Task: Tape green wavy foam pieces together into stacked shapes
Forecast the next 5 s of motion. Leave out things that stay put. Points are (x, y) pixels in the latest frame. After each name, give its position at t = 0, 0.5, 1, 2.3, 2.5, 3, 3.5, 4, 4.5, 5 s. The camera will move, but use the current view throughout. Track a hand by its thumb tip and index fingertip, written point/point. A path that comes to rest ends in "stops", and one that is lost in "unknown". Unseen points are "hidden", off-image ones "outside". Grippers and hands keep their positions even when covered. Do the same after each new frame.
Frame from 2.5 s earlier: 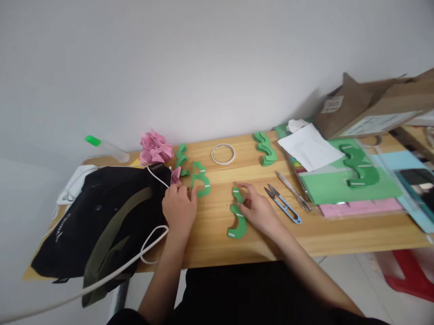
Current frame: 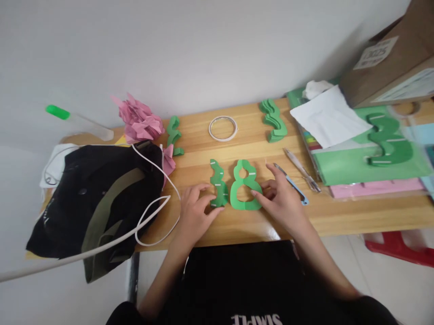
green wavy folded cutout: (245, 185) (250, 185) (251, 185) (250, 182) (248, 183) (233, 179) (232, 178) (232, 178) (232, 178) (231, 182)
left hand: (220, 205)/(216, 201) (228, 205)/(221, 187) (253, 225)/(255, 203) (216, 192)/(214, 170) (215, 192)/(217, 173) (212, 190)/(217, 173) (209, 187)/(217, 173) (208, 187)/(217, 173) (217, 198)/(218, 170) (218, 198)/(220, 176)
right hand: (253, 190)/(262, 167) (264, 187)/(271, 165) (266, 186)/(271, 166) (247, 202)/(268, 166) (246, 201)/(264, 166) (240, 195)/(254, 161) (236, 198)/(252, 162) (258, 189)/(270, 163) (231, 191)/(233, 155) (236, 191)/(237, 160)

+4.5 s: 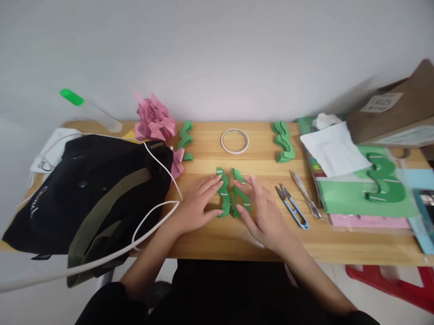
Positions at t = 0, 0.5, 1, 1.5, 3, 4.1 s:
left hand: (222, 210)/(227, 182) (222, 209)/(226, 188) (223, 208)/(227, 188) (224, 209)/(229, 191) stops
right hand: (240, 207)/(252, 174) (242, 206)/(250, 177) (238, 208)/(252, 179) (237, 207)/(250, 179) (242, 206)/(254, 176) (229, 172)/(237, 180)

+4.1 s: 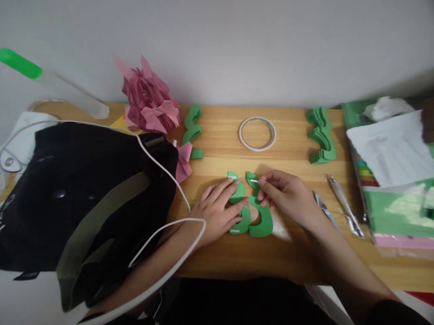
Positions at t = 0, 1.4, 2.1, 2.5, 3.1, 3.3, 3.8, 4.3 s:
green wavy cutout with tape strips: (239, 204) (241, 206) (240, 206) (243, 208) (253, 229) (253, 232) (245, 202) (245, 202)
white tape roll: (257, 134) (257, 134) (257, 134) (257, 134) (257, 134) (257, 134) (263, 136) (334, 275)
blue thread snips: (325, 211) (325, 211) (325, 211) (325, 211) (325, 211) (325, 211) (317, 210) (420, 255)
left hand: (240, 216)/(247, 200) (243, 215)/(246, 203) (246, 212)/(246, 204) (247, 211)/(247, 202) (261, 209)/(252, 200) (256, 200)/(249, 196) (269, 152)/(275, 158) outside/(359, 277)
right hand: (253, 179)/(260, 186) (252, 180)/(256, 184) (252, 178)/(254, 185) (254, 175)/(262, 179) (320, 166)/(314, 166) (320, 171)/(309, 168) (337, 234)/(325, 218) outside/(368, 241)

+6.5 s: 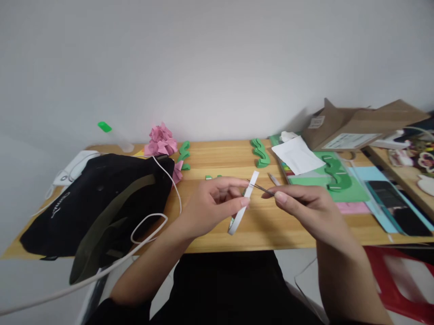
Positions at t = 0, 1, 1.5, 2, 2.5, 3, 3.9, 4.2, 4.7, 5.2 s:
white tape roll: (243, 203) (249, 198) (246, 178) (213, 152) stops
blue thread snips: (267, 191) (270, 187) (271, 169) (271, 167) (269, 171) (274, 184) (276, 168) (272, 170) (262, 179) (264, 184)
small white tape piece: hidden hidden hidden hidden hidden (255, 166) (257, 166) (257, 173) (264, 187) (265, 192)
left hand: (250, 202)/(253, 190) (255, 197)/(258, 188) (250, 176)/(254, 167) (221, 156)/(223, 155) (222, 155)/(223, 141) (255, 158)/(256, 170) (249, 165)/(260, 167) (242, 157)/(252, 153) (264, 182)/(258, 190) (265, 191)/(255, 196)
right hand: (270, 195)/(265, 205) (274, 189)/(272, 203) (276, 166)/(269, 176) (271, 165)/(266, 168) (269, 171)/(264, 172) (275, 183)/(274, 175) (259, 169)/(260, 175) (260, 173)/(263, 181) (267, 182)/(274, 188) (268, 186)/(279, 192)

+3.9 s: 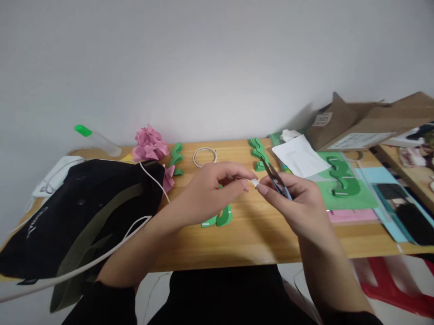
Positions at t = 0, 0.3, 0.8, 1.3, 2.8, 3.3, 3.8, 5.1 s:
blue thread snips: (277, 181) (273, 183) (262, 195) (264, 200) (262, 193) (261, 188) (258, 184) (259, 180)
small white tape piece: (255, 182) (255, 189) (262, 210) (264, 214) (252, 157) (255, 155) (256, 157) (253, 159)
left hand: (245, 182)/(258, 183) (237, 172)/(249, 166) (263, 204)/(255, 213) (264, 214)/(252, 218) (254, 167)/(247, 168) (258, 166)/(251, 164) (255, 166)/(253, 165) (250, 167)/(254, 168)
right hand: (257, 186)/(258, 192) (258, 190)/(262, 199) (266, 202)/(275, 212) (267, 206)/(281, 215) (268, 184)/(248, 200) (265, 184)/(251, 198) (262, 188)/(251, 200) (262, 189)/(253, 201)

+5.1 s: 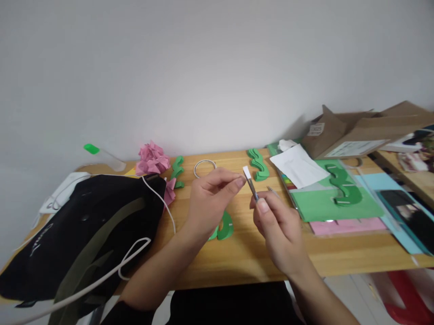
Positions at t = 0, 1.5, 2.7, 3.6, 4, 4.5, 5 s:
blue thread snips: (254, 192) (255, 198) (257, 201) (255, 197) stops
right hand: (257, 201)/(250, 213) (257, 193)/(251, 211) (261, 197)/(251, 215) (257, 194)/(251, 214) (256, 194)/(252, 215) stops

